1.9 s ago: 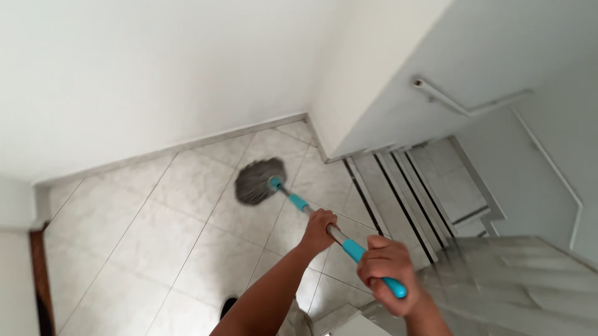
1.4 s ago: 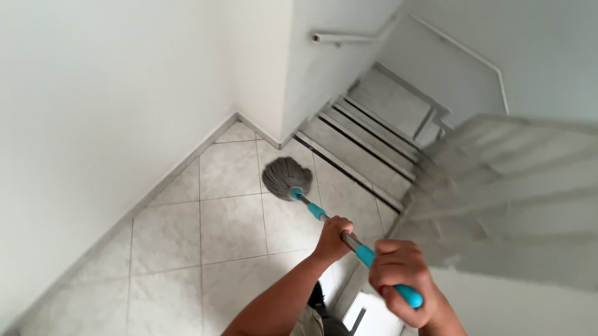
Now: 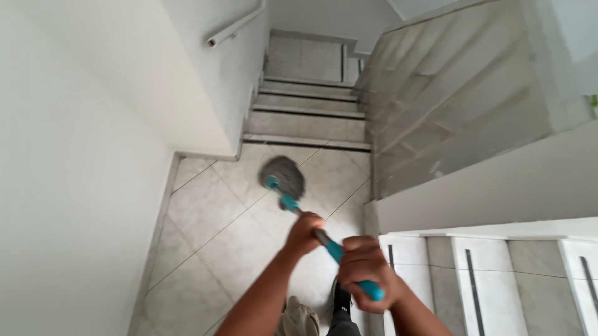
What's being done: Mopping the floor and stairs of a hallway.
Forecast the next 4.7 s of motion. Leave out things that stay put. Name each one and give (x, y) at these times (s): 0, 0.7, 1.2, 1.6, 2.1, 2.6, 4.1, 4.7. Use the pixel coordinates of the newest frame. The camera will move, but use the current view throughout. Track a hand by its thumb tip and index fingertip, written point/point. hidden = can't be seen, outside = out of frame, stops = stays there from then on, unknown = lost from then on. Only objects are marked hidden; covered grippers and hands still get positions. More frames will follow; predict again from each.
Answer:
gray string mop with teal and metal handle: (290, 203) (305, 237) (390, 269) (254, 299) outside outside outside outside
left hand: (322, 232)/(314, 236) (341, 240)/(331, 254) (413, 286)/(405, 291) (314, 303)/(299, 313) (296, 322)/(285, 334) outside outside outside
right hand: (354, 295)/(351, 292) (398, 334)/(399, 335) outside outside outside outside outside outside

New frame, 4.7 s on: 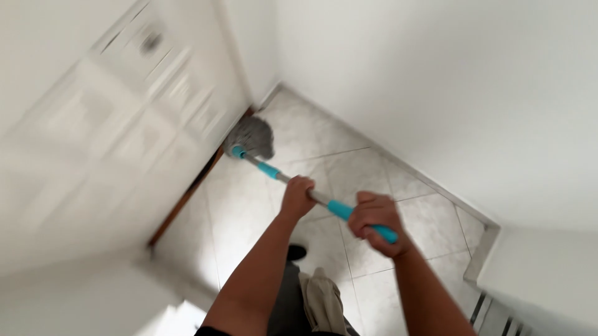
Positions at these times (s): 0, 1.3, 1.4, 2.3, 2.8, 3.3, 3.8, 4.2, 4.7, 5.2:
gray string mop with teal and metal handle: (269, 171) (289, 176) (294, 183) (290, 180) (294, 152) (303, 108) (333, 98) (350, 86) (331, 72) (304, 143)
left hand: (313, 197)/(312, 190) (322, 205)/(319, 206) (331, 210)/(325, 211) (319, 196)/(313, 196) (318, 153)/(315, 146) (304, 103)/(297, 83) (334, 85)/(328, 65) (354, 72)/(339, 47) (313, 80)/(308, 71) (286, 143)/(280, 139)
right hand: (363, 234)/(363, 241) (333, 291)/(334, 292) (345, 295)/(346, 296) (304, 286)/(306, 260) (292, 155)/(298, 149) (291, 76)/(297, 78) (325, 62)/(326, 65) (335, 39)/(339, 46) (320, 21)/(325, 28) (269, 116)/(270, 118)

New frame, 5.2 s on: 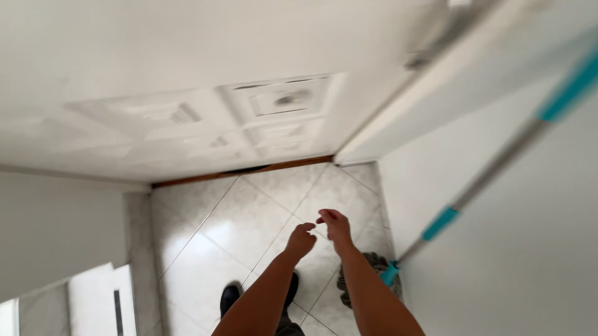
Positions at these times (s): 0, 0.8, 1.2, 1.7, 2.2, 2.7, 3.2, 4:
dark red semicircular doormat: (245, 171) (245, 171) (245, 171) (253, 164) (252, 164) (253, 180) (258, 192) (252, 194)
left hand: (314, 239)/(314, 227) (233, 218)/(234, 210) (235, 195)/(236, 187) (232, 196)/(234, 189) (233, 196)/(234, 190) (227, 206)/(220, 203) (242, 235)/(238, 229) (234, 254)/(237, 249)
right hand: (321, 213)/(320, 213) (262, 180)/(263, 178) (270, 168)/(272, 166) (272, 164)/(273, 164) (271, 159)/(272, 162) (276, 207)/(275, 210) (284, 239)/(283, 242) (282, 242)/(278, 240)

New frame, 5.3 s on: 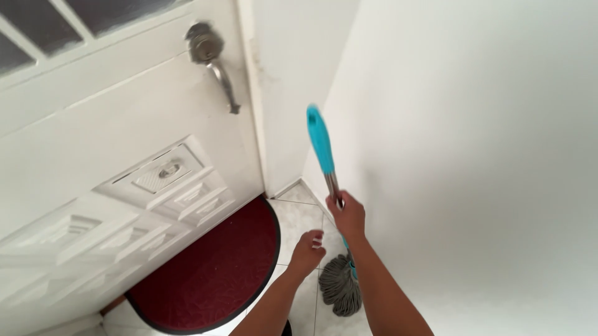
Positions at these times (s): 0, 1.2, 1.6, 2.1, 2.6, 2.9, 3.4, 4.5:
gray string mop with teal and metal handle: (346, 243) (291, 259) outside outside outside outside outside outside
left hand: (322, 251)/(323, 234) (293, 314)/(288, 310) outside outside outside outside outside outside
right hand: (328, 200)/(332, 202) outside outside unknown

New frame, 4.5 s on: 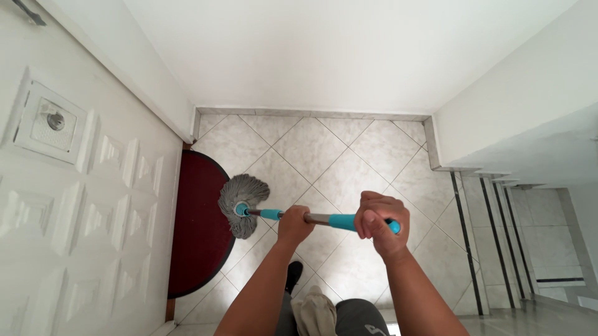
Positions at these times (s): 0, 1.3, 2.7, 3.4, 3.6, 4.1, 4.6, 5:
gray string mop with teal and metal handle: (272, 215) (334, 266) outside (385, 299) (439, 298) outside outside outside
left hand: (308, 220)/(305, 224) (360, 269)/(356, 272) outside (407, 324)/(412, 314) (457, 331)/(450, 330) outside outside outside
right hand: (365, 213)/(369, 239) outside outside outside outside outside outside outside

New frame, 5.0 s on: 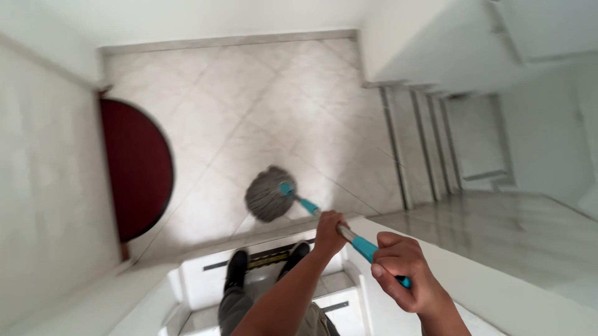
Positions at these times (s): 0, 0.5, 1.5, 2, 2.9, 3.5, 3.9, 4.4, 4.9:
gray string mop with teal and metal handle: (310, 207) (411, 202) (236, 238) (135, 270) (328, 296) outside outside outside outside
left hand: (347, 230)/(344, 231) (405, 244)/(409, 238) (286, 261)/(283, 260) (203, 276)/(197, 276) (343, 296)/(341, 297) outside outside outside outside
right hand: (372, 271)/(393, 286) (413, 260)/(413, 276) (268, 286)/(270, 312) (138, 329)/outside outside outside outside outside outside

